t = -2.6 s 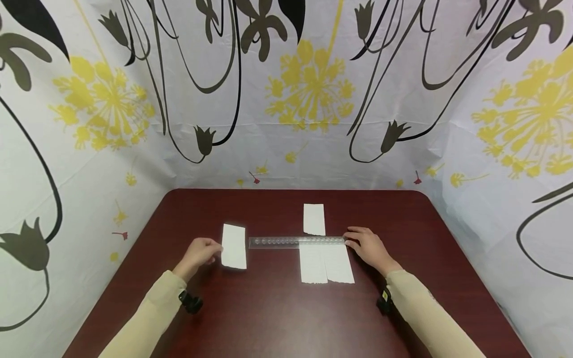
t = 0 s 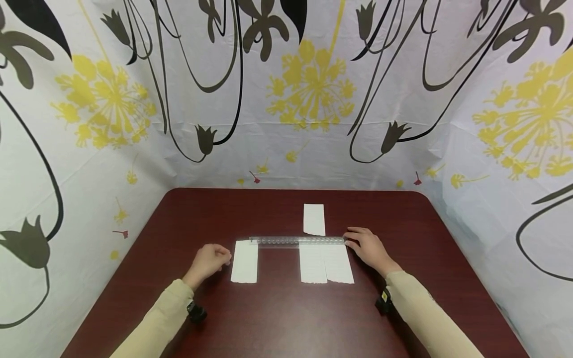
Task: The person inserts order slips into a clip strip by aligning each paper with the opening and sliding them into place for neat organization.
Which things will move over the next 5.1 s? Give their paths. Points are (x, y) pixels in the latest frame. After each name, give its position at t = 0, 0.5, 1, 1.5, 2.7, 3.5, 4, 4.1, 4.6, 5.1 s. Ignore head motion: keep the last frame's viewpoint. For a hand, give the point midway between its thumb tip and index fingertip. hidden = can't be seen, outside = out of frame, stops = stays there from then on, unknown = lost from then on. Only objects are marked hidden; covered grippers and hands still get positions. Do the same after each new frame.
left hand: (235, 256) (250, 260) (252, 267) (254, 267) (257, 267) stops

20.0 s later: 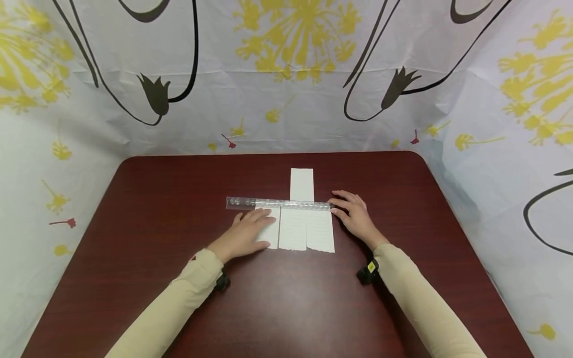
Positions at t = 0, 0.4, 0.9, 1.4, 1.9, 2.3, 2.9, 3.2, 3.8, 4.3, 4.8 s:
white paper order slip: (267, 227) (268, 229) (272, 242) stops
white paper order slip: (302, 185) (302, 185) (302, 185) (302, 185) (303, 185) (304, 185) (300, 171) (301, 173) (285, 169) (273, 170) (250, 173)
left hand: (278, 231) (279, 232) (289, 212) (299, 196) (303, 187) (301, 186) (297, 171) (296, 170) (279, 167) (267, 168) (243, 171)

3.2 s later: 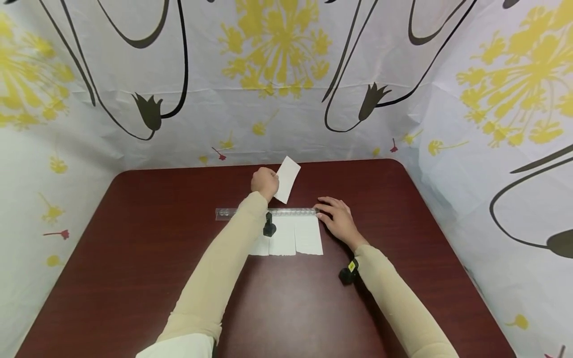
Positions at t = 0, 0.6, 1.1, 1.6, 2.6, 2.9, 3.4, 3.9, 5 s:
white paper order slip: (286, 180) (271, 176) (260, 178) (238, 181) (209, 201) (202, 209) (198, 225) (199, 233) (208, 233)
left hand: (282, 177) (266, 174) (254, 176) (232, 179) (201, 200) (194, 209) (190, 225) (191, 232) (201, 231)

